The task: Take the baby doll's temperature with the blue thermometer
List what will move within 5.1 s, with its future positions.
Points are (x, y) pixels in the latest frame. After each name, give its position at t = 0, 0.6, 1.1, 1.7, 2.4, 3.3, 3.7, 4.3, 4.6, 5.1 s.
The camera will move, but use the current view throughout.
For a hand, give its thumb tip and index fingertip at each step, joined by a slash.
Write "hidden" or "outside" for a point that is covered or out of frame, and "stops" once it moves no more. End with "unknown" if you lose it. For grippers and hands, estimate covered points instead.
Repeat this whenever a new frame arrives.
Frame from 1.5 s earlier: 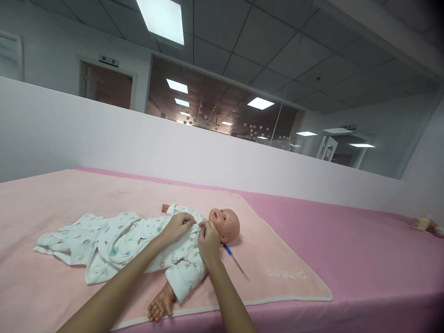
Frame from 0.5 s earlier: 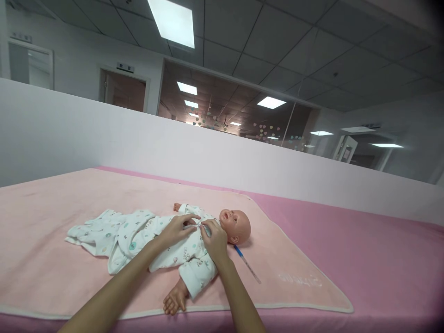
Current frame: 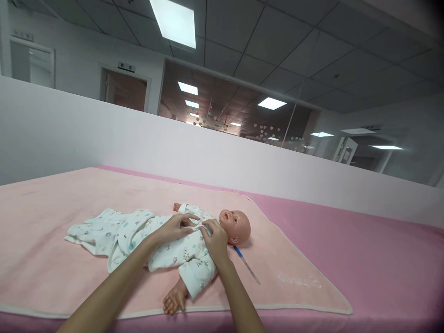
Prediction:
white patterned baby onesie: (151, 231) (151, 232) (150, 233) (151, 232) (153, 248) (152, 250) stops
left hand: (194, 229)/(200, 218) (193, 228)/(200, 222) (194, 227)/(201, 219) (196, 222)/(200, 220) (178, 225)/(180, 228) (177, 232)/(178, 234) (178, 233)/(181, 230) (178, 232)/(182, 222) stops
right hand: (203, 227)/(202, 225) (203, 227)/(202, 225) (203, 227)/(202, 225) (199, 229)/(201, 225) (187, 230)/(181, 226) (187, 224)/(182, 224) (188, 225)/(183, 224) (188, 225)/(183, 225) (186, 229)/(182, 225) (185, 229)/(181, 226)

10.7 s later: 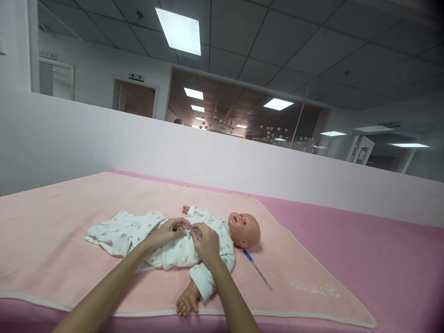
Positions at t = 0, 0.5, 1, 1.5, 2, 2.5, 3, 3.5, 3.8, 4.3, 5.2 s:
blue thermometer: (257, 268) (257, 268) (257, 268) (257, 268) (257, 268) (257, 268) (255, 266) (272, 231) (265, 191) (239, 220) (263, 273)
white patterned baby onesie: (165, 251) (166, 251) (165, 252) (165, 252) (166, 251) (177, 249) stops
left hand: (189, 232)/(192, 227) (189, 233)/(192, 229) (189, 232)/(192, 229) (189, 232)/(192, 226) (189, 227)/(189, 229) (182, 216)/(180, 218) (194, 229)/(189, 233) (193, 234)/(190, 232) (191, 236)/(191, 234) (190, 235)/(189, 233) (190, 234)/(187, 235)
right hand: (194, 232)/(190, 230) (195, 232)/(191, 231) (195, 231)/(190, 231) (196, 229)/(191, 229) (198, 229)/(193, 228) (260, 264)/(259, 260) (253, 254)/(248, 260) (281, 237)/(279, 235) (263, 189)/(251, 194) (251, 217)/(247, 224) (221, 224)/(220, 227)

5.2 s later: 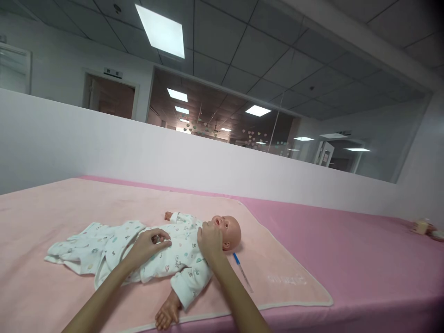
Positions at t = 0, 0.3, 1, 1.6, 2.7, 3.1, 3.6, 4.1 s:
right hand: (203, 228)/(202, 231) (205, 231)/(200, 231) (205, 231)/(199, 227) (205, 229)/(200, 226) (190, 236)/(184, 233) stops

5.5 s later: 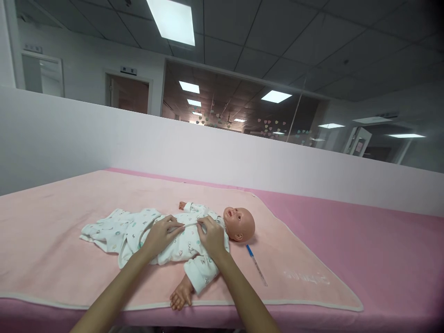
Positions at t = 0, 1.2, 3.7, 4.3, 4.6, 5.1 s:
white patterned baby onesie: (165, 252) (166, 253) (163, 235) (163, 233) stops
right hand: (200, 224)/(197, 223) (201, 225)/(197, 224) (204, 227)/(199, 227) (205, 233)/(198, 232) (246, 254)/(241, 252) (272, 275)/(268, 269)

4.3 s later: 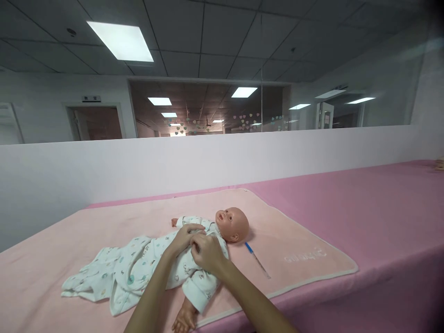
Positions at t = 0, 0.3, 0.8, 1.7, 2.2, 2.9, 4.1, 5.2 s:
white patterned baby onesie: (154, 259) (154, 258) (152, 258) (150, 258) (154, 252) (154, 256) (166, 266) (166, 266)
left hand: (205, 232)/(206, 229) (204, 233)/(205, 230) (185, 217)/(184, 224) (186, 217)/(187, 223) (184, 221)/(188, 211) (184, 221)/(186, 220) (178, 232)/(181, 222) (183, 225)/(178, 226)
right hand: (197, 245)/(190, 246) (241, 254)/(237, 252) (271, 265)/(268, 260) (200, 220)/(195, 221) (202, 225)/(197, 221) (201, 225)/(195, 222) (238, 207)/(232, 210) (241, 211)/(228, 219)

